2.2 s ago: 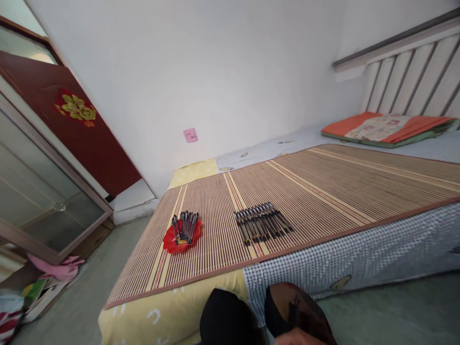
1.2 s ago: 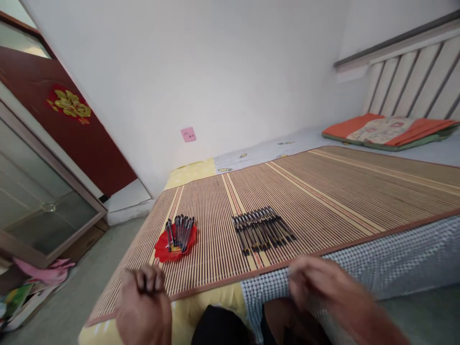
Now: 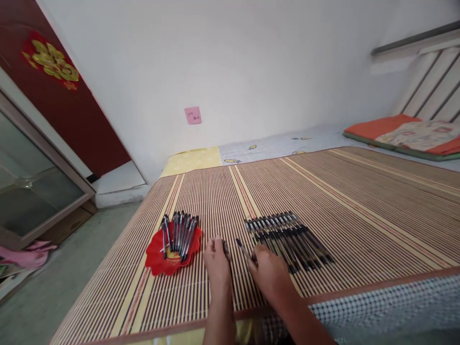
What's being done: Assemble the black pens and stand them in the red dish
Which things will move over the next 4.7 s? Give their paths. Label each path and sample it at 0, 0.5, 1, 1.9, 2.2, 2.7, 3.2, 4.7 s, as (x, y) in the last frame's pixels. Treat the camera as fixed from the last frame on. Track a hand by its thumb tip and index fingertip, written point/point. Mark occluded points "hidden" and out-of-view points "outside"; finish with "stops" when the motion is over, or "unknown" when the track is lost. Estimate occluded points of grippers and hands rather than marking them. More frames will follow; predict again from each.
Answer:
black pen: (245, 252) (229, 245) (227, 246) (233, 243) (226, 241) (233, 243) (238, 245) (244, 243)
thin pen refill with tip: hidden hidden (258, 244) (242, 236) (235, 225) (245, 225) (257, 223) (271, 210)
left hand: (221, 233)/(222, 246) (230, 232)/(231, 240) (229, 232)/(230, 241) (241, 234)/(240, 238) (236, 232)/(233, 234) (245, 238)/(240, 237) (238, 232)/(246, 236) (252, 240)/(252, 234)
right hand: (254, 257)/(253, 258) (263, 244)/(256, 240) (262, 249)/(257, 247) (245, 232)/(241, 231) (238, 219)/(235, 217) (246, 212)/(242, 214) (259, 207)/(256, 209) (280, 197)/(276, 196)

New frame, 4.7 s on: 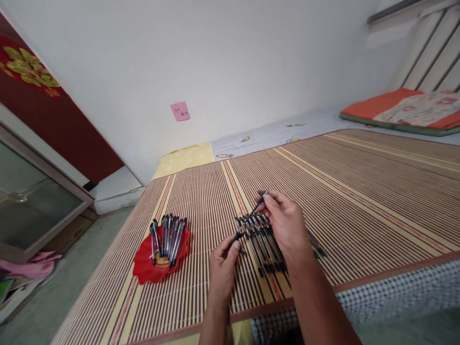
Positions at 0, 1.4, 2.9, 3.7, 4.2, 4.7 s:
right hand: (263, 194)/(260, 194) (232, 225)/(225, 222) (232, 223)/(227, 221) (232, 222)/(228, 222) (233, 222)/(227, 219) (233, 215)/(230, 220)

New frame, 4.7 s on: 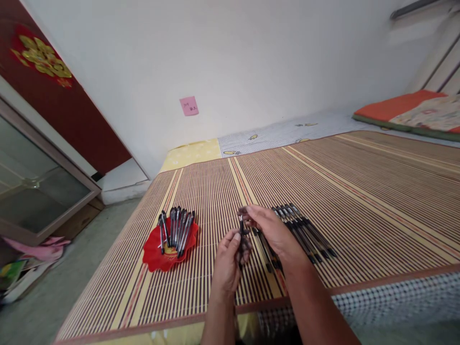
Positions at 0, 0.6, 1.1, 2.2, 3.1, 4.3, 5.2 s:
black pen: (241, 241) (241, 242) (241, 241) (222, 239) (238, 233) (237, 239) (235, 240)
black pen cap: hidden hidden hidden (237, 234) (247, 206) (238, 217) (232, 219)
left hand: (242, 233)/(242, 232) (243, 233)/(244, 233) (242, 232)/(242, 231) (224, 229)/(222, 228) (242, 233)/(240, 231) (238, 233)/(237, 231) (238, 240)/(235, 236)
right hand: (245, 209)/(240, 214) (242, 216)/(240, 218) (242, 214)/(241, 216) (238, 235)/(237, 235) (246, 209)/(247, 206) (237, 225)/(234, 221) (231, 228)/(232, 227)

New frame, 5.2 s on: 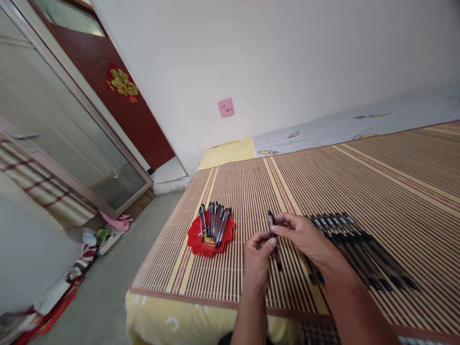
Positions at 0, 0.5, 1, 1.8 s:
black pen: (275, 240) (220, 233) (196, 226) (198, 225)
black pen cap: (271, 218) (214, 213) (195, 213) (196, 214)
left hand: (278, 240)/(274, 236) (222, 228)/(218, 225) (197, 223)/(197, 223) (191, 213)/(189, 213)
right hand: (270, 227)/(271, 226) (283, 214)/(281, 214) (286, 214)/(283, 213) (287, 210)/(283, 211)

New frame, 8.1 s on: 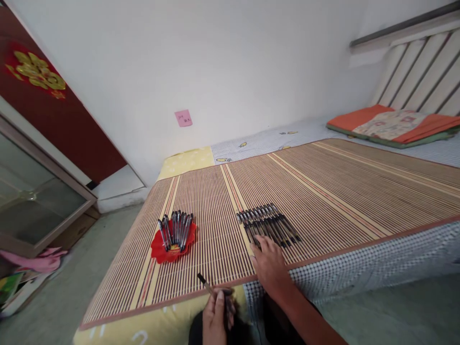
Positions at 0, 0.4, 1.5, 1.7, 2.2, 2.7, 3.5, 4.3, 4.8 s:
black pen: (213, 292) (213, 291) (210, 219) (212, 216) (215, 221) (221, 222) (220, 225) stops
thin pen refill with tip: (251, 237) (250, 236) (224, 209) (220, 204) (223, 209) (229, 213) (235, 229) hidden hidden
left hand: (223, 289)/(230, 292) (224, 289)/(230, 293) (219, 218)/(221, 217) (222, 215)/(225, 215) (223, 223)/(225, 224) (228, 225)/(231, 229) (221, 221)/(224, 221) (219, 223)/(223, 229) (215, 221)/(218, 224)
right hand: (254, 254)/(250, 245) (253, 255)/(245, 249) (227, 217)/(226, 216) (221, 211)/(221, 210) (226, 195)/(224, 196) (229, 199)/(230, 202) (228, 217)/(230, 218) (219, 210)/(218, 217) (212, 213)/(217, 220)

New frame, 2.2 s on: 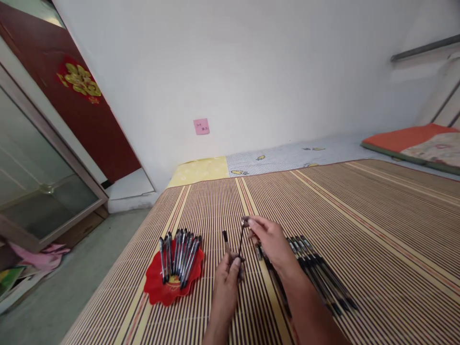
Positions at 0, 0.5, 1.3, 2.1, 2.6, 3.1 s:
black pen: (229, 251) (237, 255) (237, 261) (237, 264) (232, 263) (238, 265)
thin pen refill with tip: (241, 239) (250, 247) (257, 269) hidden hidden hidden
left hand: (241, 258)/(241, 257) (247, 262)/(249, 267) (239, 257)/(242, 256) (237, 261)/(241, 269) (232, 258)/(234, 259) (238, 264)/(243, 272)
right hand: (248, 221)/(243, 220) (253, 228)/(253, 231) (247, 250)/(249, 251) (238, 241)/(234, 249) (228, 244)/(234, 255) (238, 239)/(232, 248)

